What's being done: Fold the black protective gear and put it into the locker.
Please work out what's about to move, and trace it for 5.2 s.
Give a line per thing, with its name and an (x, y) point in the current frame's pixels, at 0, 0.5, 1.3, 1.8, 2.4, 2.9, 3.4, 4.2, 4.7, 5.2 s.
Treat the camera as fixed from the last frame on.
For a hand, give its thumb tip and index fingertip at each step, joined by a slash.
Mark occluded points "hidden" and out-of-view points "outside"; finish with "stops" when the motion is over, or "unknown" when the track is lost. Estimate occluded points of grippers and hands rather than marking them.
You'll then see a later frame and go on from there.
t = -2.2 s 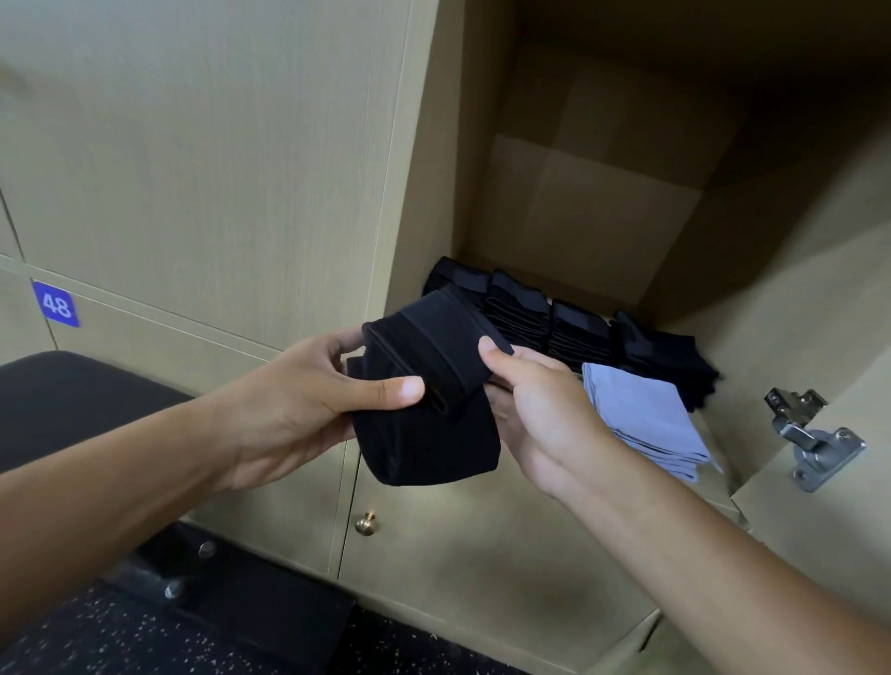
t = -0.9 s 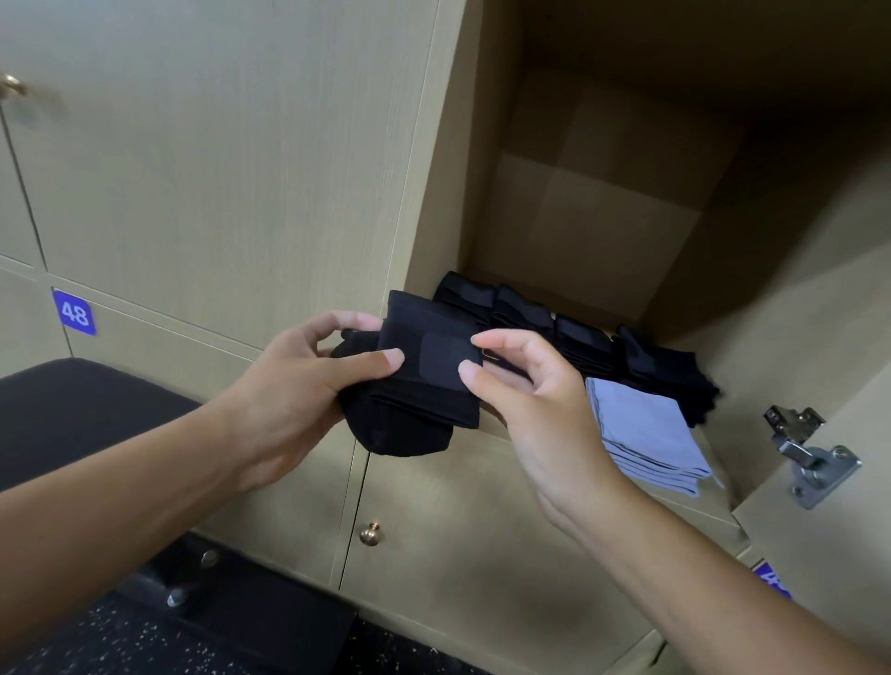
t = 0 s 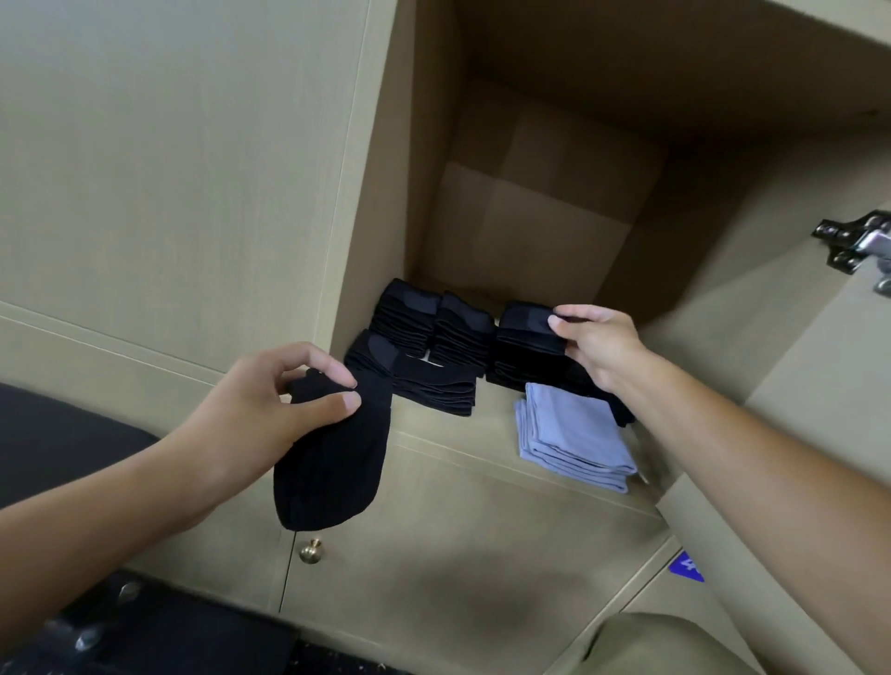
black protective sleeve with grey patch: (536, 327) (532, 332) (513, 332) (525, 338) stops
black protective sleeve: (331, 452) (334, 461) (324, 453) (313, 390) (350, 419) (336, 427) (341, 423) (362, 424) (374, 433) (373, 406)
left hand: (358, 393)/(355, 385) (362, 407)/(360, 399) (348, 404)/(344, 385) (316, 367)/(308, 334) (371, 395)/(355, 382) (338, 383)/(329, 406) (333, 379)/(332, 400) (349, 350)/(364, 390) (386, 405)/(375, 360) (347, 364)/(344, 371)
right hand: (546, 323)/(551, 311) (547, 340)/(545, 322) (508, 331)/(509, 321) (378, 390)/(380, 416) (365, 396)/(344, 397) (347, 404)/(326, 411) (360, 414)/(348, 389) (339, 407)/(352, 397) (385, 411)/(391, 350) (398, 383)/(413, 345)

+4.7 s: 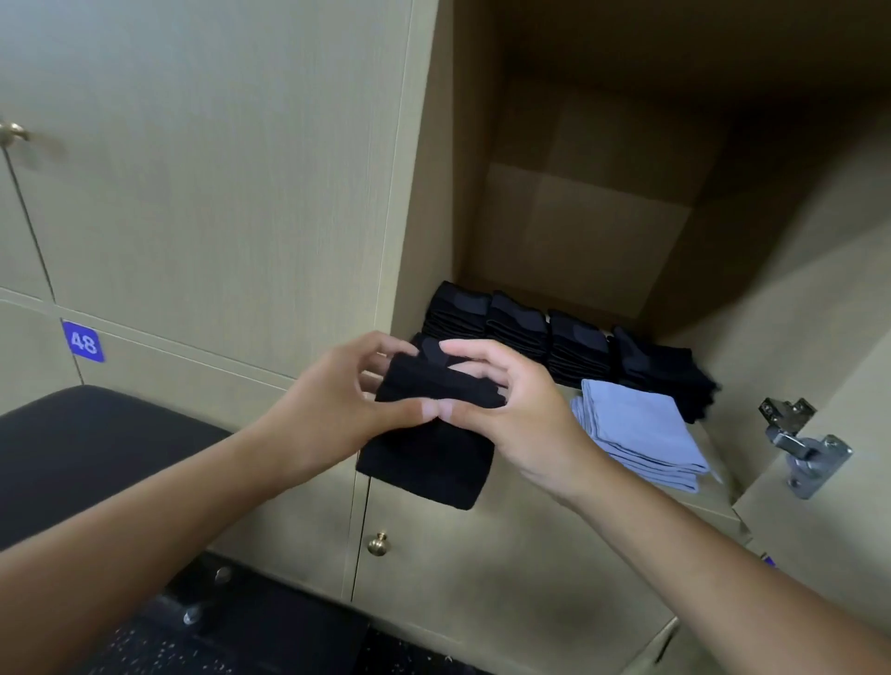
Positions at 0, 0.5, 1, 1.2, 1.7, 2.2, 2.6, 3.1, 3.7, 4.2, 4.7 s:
black protective sleeve: (432, 431) (429, 407) (451, 410) (441, 395) (453, 396) (514, 379) (652, 314) (670, 311) (659, 333) (655, 351) (646, 356)
left hand: (442, 405)/(430, 362) (404, 367)/(401, 374) (426, 409)/(433, 369) (419, 397)/(426, 361) (436, 413)/(439, 372) (455, 416)/(458, 376) (473, 437)/(476, 411) (489, 444)/(489, 425) (485, 456)/(486, 435) (468, 461)/(469, 440) (432, 471)/(428, 459)
right hand: (441, 411)/(444, 351) (453, 384)/(465, 346) (501, 368)/(496, 362) (485, 379)/(470, 360) (483, 408)/(474, 362) (542, 386)/(533, 337) (660, 312)/(662, 282) (679, 309)/(680, 281) (670, 335)/(673, 315) (661, 335)/(677, 321) (589, 344)/(581, 340)

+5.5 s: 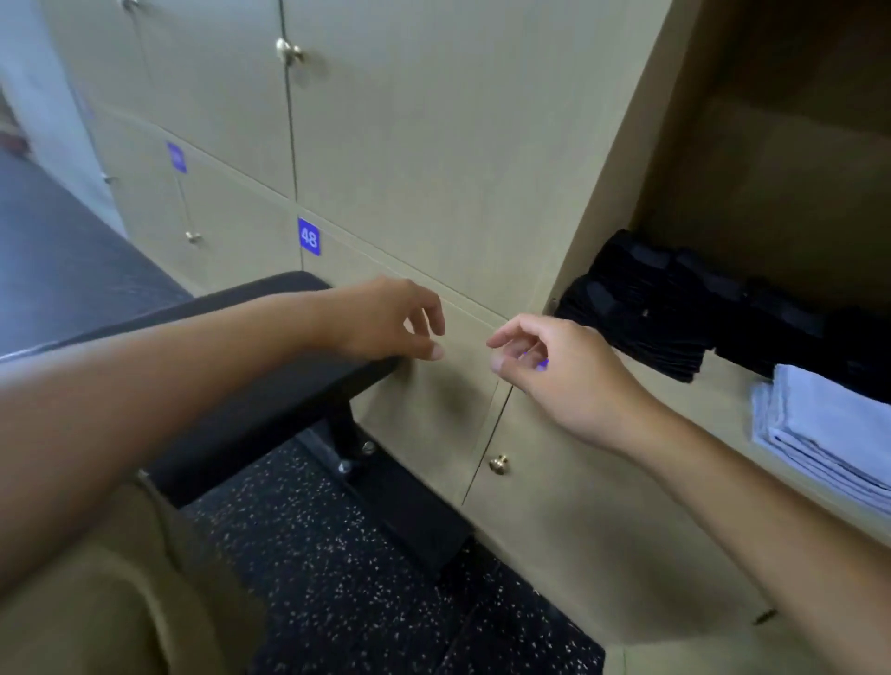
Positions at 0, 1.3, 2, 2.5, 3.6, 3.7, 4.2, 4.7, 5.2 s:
black protective sleeve: hidden outside (8, 328) (210, 299) (777, 326) (798, 335) (755, 319) outside outside
left hand: (443, 351)/(439, 336) outside (78, 317)/(43, 321) (304, 274)/(333, 273) (611, 313)/(619, 280) (625, 319)/(625, 288) (657, 318)/(623, 332) (675, 341)/(658, 339) (686, 369)/(675, 361)
right hand: (492, 357)/(488, 348) outside/(37, 434) (164, 293)/(179, 287) (327, 266)/(321, 284) (647, 336)/(688, 276) (670, 335)/(718, 285) (701, 361)/(723, 345) (882, 314)/(872, 271) outside

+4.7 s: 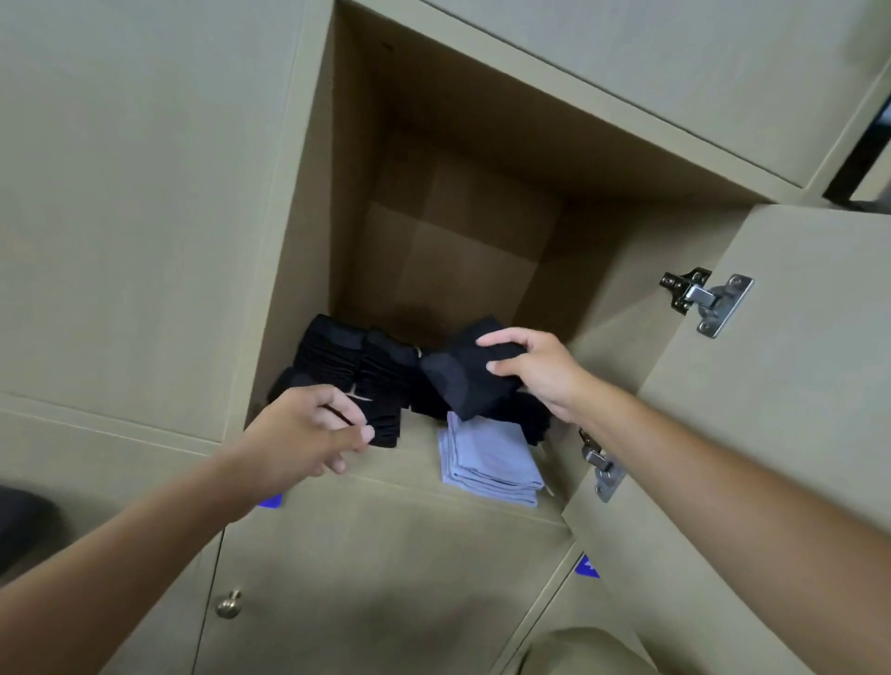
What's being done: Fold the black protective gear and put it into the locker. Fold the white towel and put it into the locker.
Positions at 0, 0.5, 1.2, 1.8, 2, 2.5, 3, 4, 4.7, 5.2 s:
black protective sleeve: (473, 367) (524, 345) (512, 376) (494, 382) (518, 393) stops
left hand: (370, 429)/(359, 428) (383, 450)/(375, 444) (365, 458)/(364, 451) (350, 466)/(347, 464) (333, 466)/(325, 461) (227, 472)/(216, 470) outside unknown
right hand: (488, 371)/(476, 345) (536, 352)/(534, 326) (521, 378)/(526, 365) (495, 362)/(498, 365) (458, 362)/(454, 359) (312, 452)/(305, 447) outside unknown

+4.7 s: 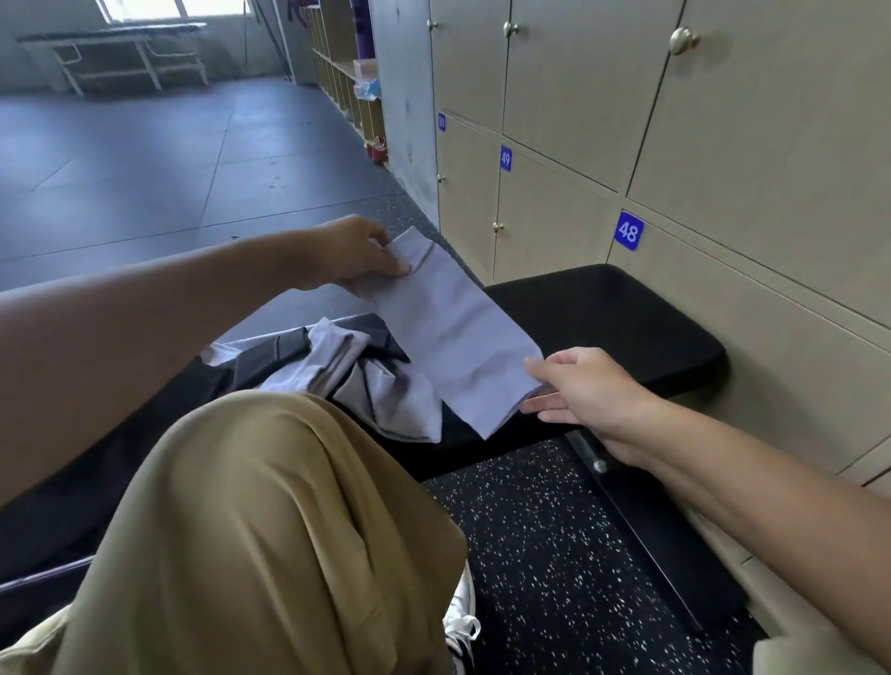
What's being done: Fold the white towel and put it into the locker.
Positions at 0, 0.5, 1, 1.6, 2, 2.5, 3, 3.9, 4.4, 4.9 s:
white towel: (452, 334) (612, 335) outside outside outside outside outside outside hidden hidden
left hand: (410, 271)/(395, 264) (546, 273)/(539, 277) (804, 294)/(783, 298) (879, 238)/outside outside outside outside outside outside outside
right hand: (523, 361)/(526, 377) (711, 370)/(695, 367) outside outside outside outside outside outside unknown

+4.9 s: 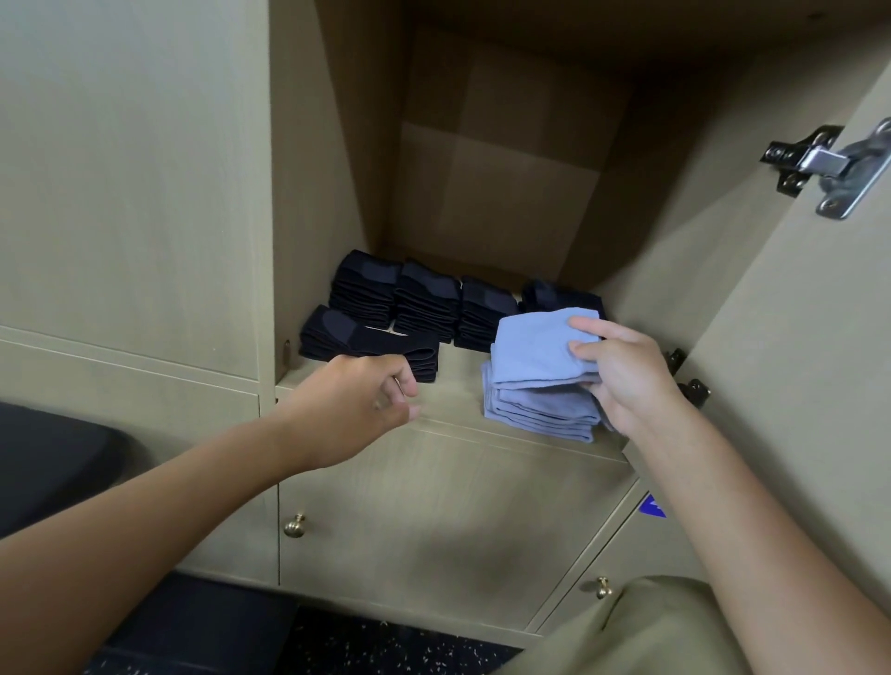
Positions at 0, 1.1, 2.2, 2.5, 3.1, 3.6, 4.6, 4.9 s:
white towel: (546, 348) (549, 374) (508, 365) (504, 384) (504, 384) hidden hidden hidden
left hand: (421, 406)/(416, 398) (410, 421)/(405, 409) (350, 436)/(340, 427) (344, 435)/(333, 428) (175, 444)/(165, 434) outside unknown
right hand: (569, 351)/(566, 321) (574, 381)/(565, 360) (512, 374)/(529, 403) (525, 380)/(515, 393) (255, 427)/(260, 419) outside unknown

